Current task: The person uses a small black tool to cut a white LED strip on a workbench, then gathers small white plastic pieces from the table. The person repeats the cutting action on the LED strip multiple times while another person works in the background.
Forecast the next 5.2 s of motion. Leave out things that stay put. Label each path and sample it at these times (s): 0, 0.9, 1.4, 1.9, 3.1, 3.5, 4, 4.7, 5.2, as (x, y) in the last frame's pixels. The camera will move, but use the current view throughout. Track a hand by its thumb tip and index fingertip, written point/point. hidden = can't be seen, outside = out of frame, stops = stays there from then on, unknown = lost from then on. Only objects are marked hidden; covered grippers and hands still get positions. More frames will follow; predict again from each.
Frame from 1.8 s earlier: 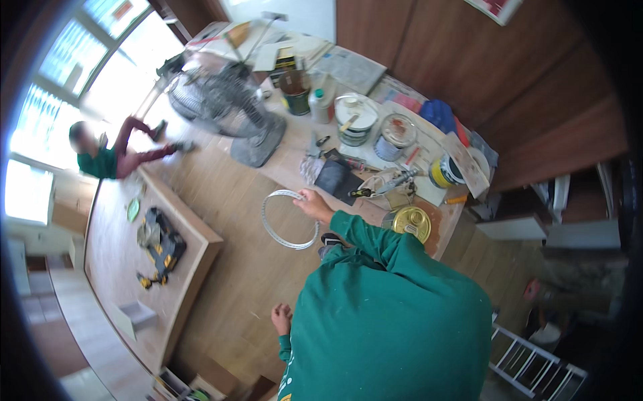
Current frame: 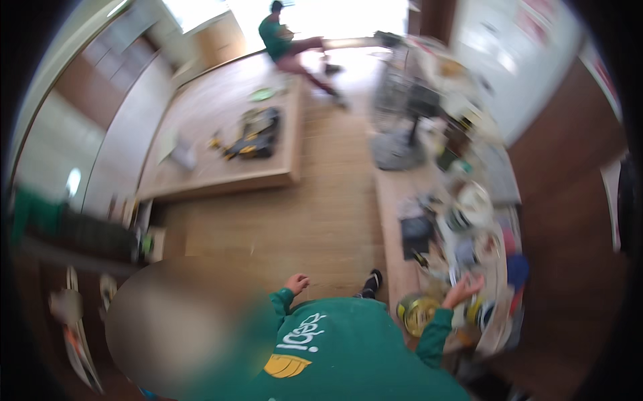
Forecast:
left hand: (307, 281)/(307, 282) (239, 337)/(242, 335) (225, 359)/(213, 365) (230, 367)/(217, 370) (223, 373)/(219, 375) stops
right hand: (466, 271)/(480, 274) (244, 267)/(244, 260) (203, 307)/(201, 303) (202, 341)/(199, 346) (210, 334)/(201, 343) (223, 335)/(221, 349) (207, 321)/(200, 322) (205, 330)/(204, 328) (204, 325)/(204, 324)

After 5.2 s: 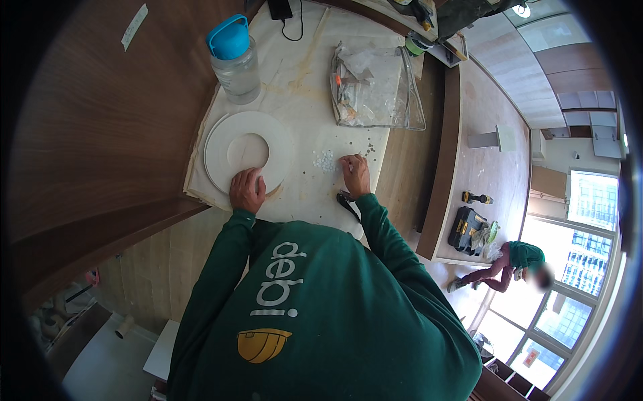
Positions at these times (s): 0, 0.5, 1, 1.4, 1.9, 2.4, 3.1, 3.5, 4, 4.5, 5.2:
small white plastic pieces: (323, 159) (323, 159) (323, 159) (323, 159) (323, 159) (323, 159) (323, 159) (332, 169) (311, 173) (281, 186) (282, 185)
left hand: (260, 178)/(258, 168) (260, 178)/(258, 168) (260, 178)/(257, 168) (259, 178)/(257, 168) (259, 178)/(257, 168) (259, 177)/(257, 168) (260, 169)/(257, 163) (299, 150)/(313, 157) (311, 146)/(331, 149) (278, 163)/(296, 161) (275, 161)/(295, 160)
right hand: (340, 163)/(341, 162) (331, 164)/(334, 161) (324, 169)/(323, 160) (318, 163)/(311, 151) (328, 165)/(319, 155) (341, 169)/(336, 159) (330, 179)/(325, 172) (331, 163)/(329, 159) (323, 168)/(319, 161) (342, 180)/(338, 171) (335, 173)/(333, 168)

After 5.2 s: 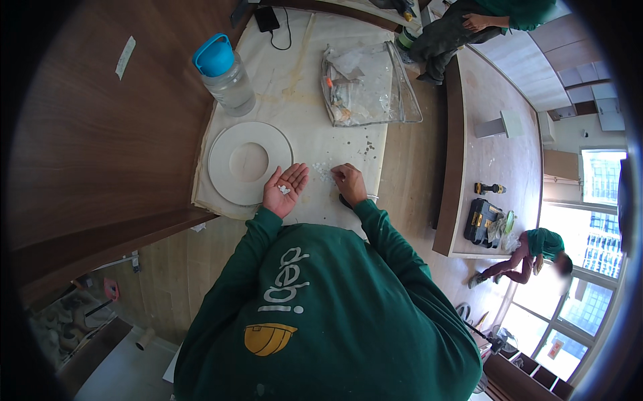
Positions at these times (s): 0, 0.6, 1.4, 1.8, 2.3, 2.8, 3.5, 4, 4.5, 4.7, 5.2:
small white plastic pieces: (283, 189) (285, 189) (278, 189) (280, 189) (290, 181) (298, 176) (267, 177) (269, 183) (272, 185) (273, 186) (294, 180)
left hand: (278, 167)/(297, 164) (277, 167)/(295, 164) (271, 167)/(289, 163) (274, 167)/(293, 163) (290, 157)/(310, 157) (298, 153)/(313, 154) (272, 162)/(291, 144) (271, 158)/(293, 149) unknown
right hand: (338, 175)/(335, 170) (337, 178)/(335, 170) (330, 174)/(324, 161) (327, 188)/(321, 181) (326, 169)/(325, 165) (337, 166)/(336, 159) (332, 175)/(325, 166) (331, 182)/(322, 172) (332, 192)/(324, 186) (332, 191)/(327, 188) (321, 169)/(317, 166)

